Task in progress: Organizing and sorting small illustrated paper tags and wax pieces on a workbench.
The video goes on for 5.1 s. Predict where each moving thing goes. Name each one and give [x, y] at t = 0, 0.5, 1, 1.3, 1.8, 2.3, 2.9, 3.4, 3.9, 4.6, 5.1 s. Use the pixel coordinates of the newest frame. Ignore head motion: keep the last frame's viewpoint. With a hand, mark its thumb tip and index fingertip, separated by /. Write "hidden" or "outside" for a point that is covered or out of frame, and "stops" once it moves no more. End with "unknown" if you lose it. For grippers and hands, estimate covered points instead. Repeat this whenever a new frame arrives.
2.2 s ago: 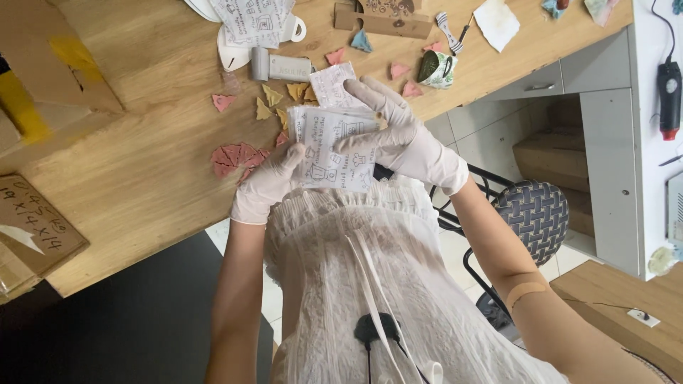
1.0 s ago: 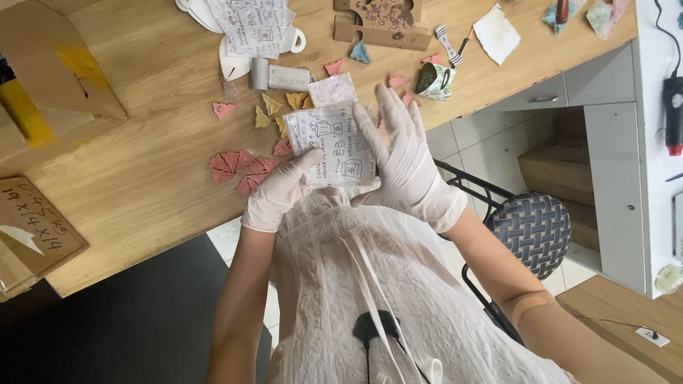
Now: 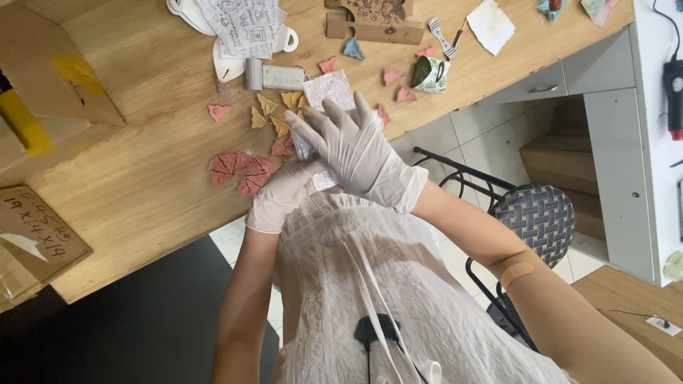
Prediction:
stack of illustrated paper packets: [309, 153] [321, 158] [314, 159] [302, 163] [257, 149] [294, 141] [336, 181] [338, 176] [329, 181] [336, 170] [344, 190]
illustrated paper packet: hidden hidden hidden hidden [346, 113] [369, 88] [375, 124] [350, 117] [378, 109] [365, 114] [374, 150]
left hand: [327, 161]/[334, 148] [317, 171]/[321, 146] [315, 173]/[320, 153] [300, 173]/[306, 157] [253, 159]/[256, 143] [288, 154]/[297, 140] [338, 200]/[347, 185] [335, 192]/[342, 173] [324, 193]/[313, 148] [331, 189]/[336, 169] [332, 200]/[341, 179]
right hand: [328, 191]/[292, 110] [341, 144]/[351, 100] [323, 145]/[331, 113] [346, 116]/[338, 108] [353, 119]/[359, 119] [366, 128]/[376, 105] [386, 147]/[386, 138] [366, 157]/[364, 148] [386, 141]/[388, 130] [376, 149]/[375, 137] [375, 141]/[371, 92]

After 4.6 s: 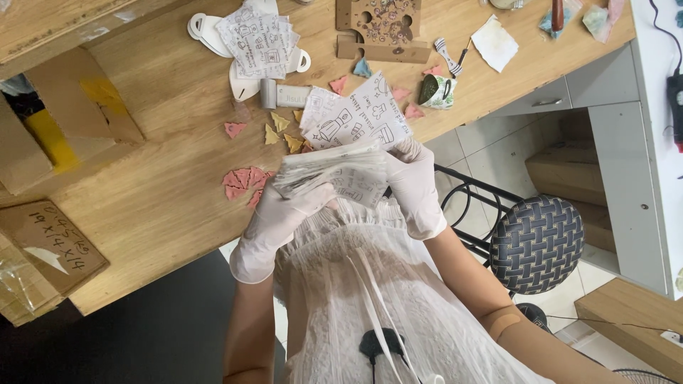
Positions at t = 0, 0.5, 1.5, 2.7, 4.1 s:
stack of illustrated paper packets: [333, 173] [340, 192] [343, 157] [230, 156] [274, 123]
illustrated paper packet: [361, 119] [369, 153] [362, 160] hidden hidden
illustrated paper packet: [319, 108] [319, 108] [319, 108] [319, 108] [282, 116]
left hand: [328, 191]/[333, 172] [329, 202]/[337, 181] [321, 163]/[340, 147] [227, 172]/[232, 150] [286, 148]/[286, 124]
right hand: [372, 153]/[371, 141] [366, 143]/[361, 97] [352, 127]/[351, 117] [341, 111]/[362, 87] [295, 167]/[286, 151]

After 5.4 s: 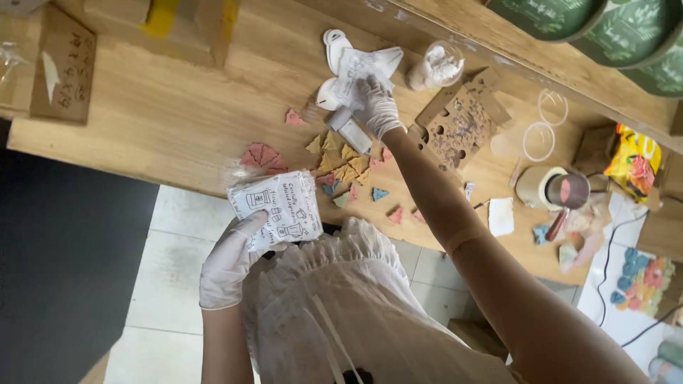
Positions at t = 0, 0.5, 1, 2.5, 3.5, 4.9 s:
stack of illustrated paper packets: [276, 208] [267, 189] [270, 165] [339, 179] [399, 207] [365, 188]
illustrated paper packet: [361, 73] [338, 65] [273, 156] [383, 136] [414, 179] hidden
left hand: [261, 214]/[275, 199] [252, 203]/[259, 188] [224, 171]/[261, 156] [318, 195]/[321, 189] [383, 217]/[393, 200] [357, 196]/[365, 189]
right hand: [353, 104]/[364, 75] [355, 95]/[353, 79] [308, 205]/[279, 187] [411, 138]/[403, 138] [471, 201]/[470, 201] [351, 176]/[371, 139]

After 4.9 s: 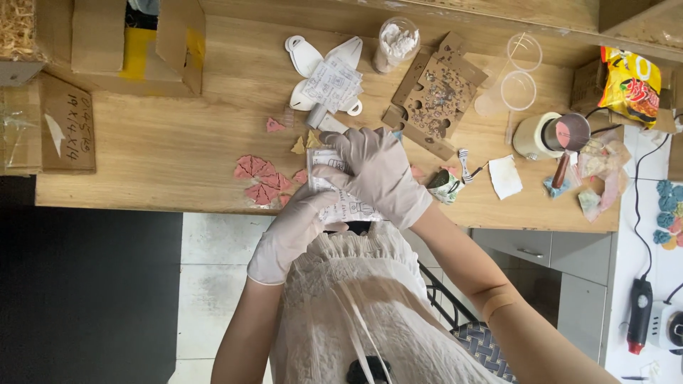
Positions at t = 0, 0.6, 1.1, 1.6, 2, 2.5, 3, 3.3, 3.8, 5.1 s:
stack of illustrated paper packets: [336, 183] [297, 181] [241, 186] [256, 171] [270, 162] [262, 170] [262, 173] [262, 171] [248, 181] [271, 160]
illustrated paper packet: hidden hidden [323, 62] [310, 54] [271, 154] [267, 155] [263, 162] hidden hidden hidden
illustrated paper packet: hidden hidden hidden hidden hidden hidden hidden hidden [323, 70] [272, 156]
left hand: [332, 193]/[340, 186] [291, 194]/[294, 180] [238, 201]/[235, 183] [247, 188]/[248, 177] [258, 175]/[269, 164] [258, 181]/[267, 166] [228, 184]/[262, 164] [252, 188]/[268, 176] [237, 199]/[242, 182] [251, 169]/[271, 160]
right hand: [316, 174]/[330, 135] [315, 96]/[303, 82] [320, 83]/[343, 52] [335, 52]/[336, 44] [309, 183]/[280, 174] [297, 190]/[274, 188] [296, 200]/[273, 190] [294, 209]/[270, 188] [334, 75]/[341, 64] [305, 177]/[303, 181]

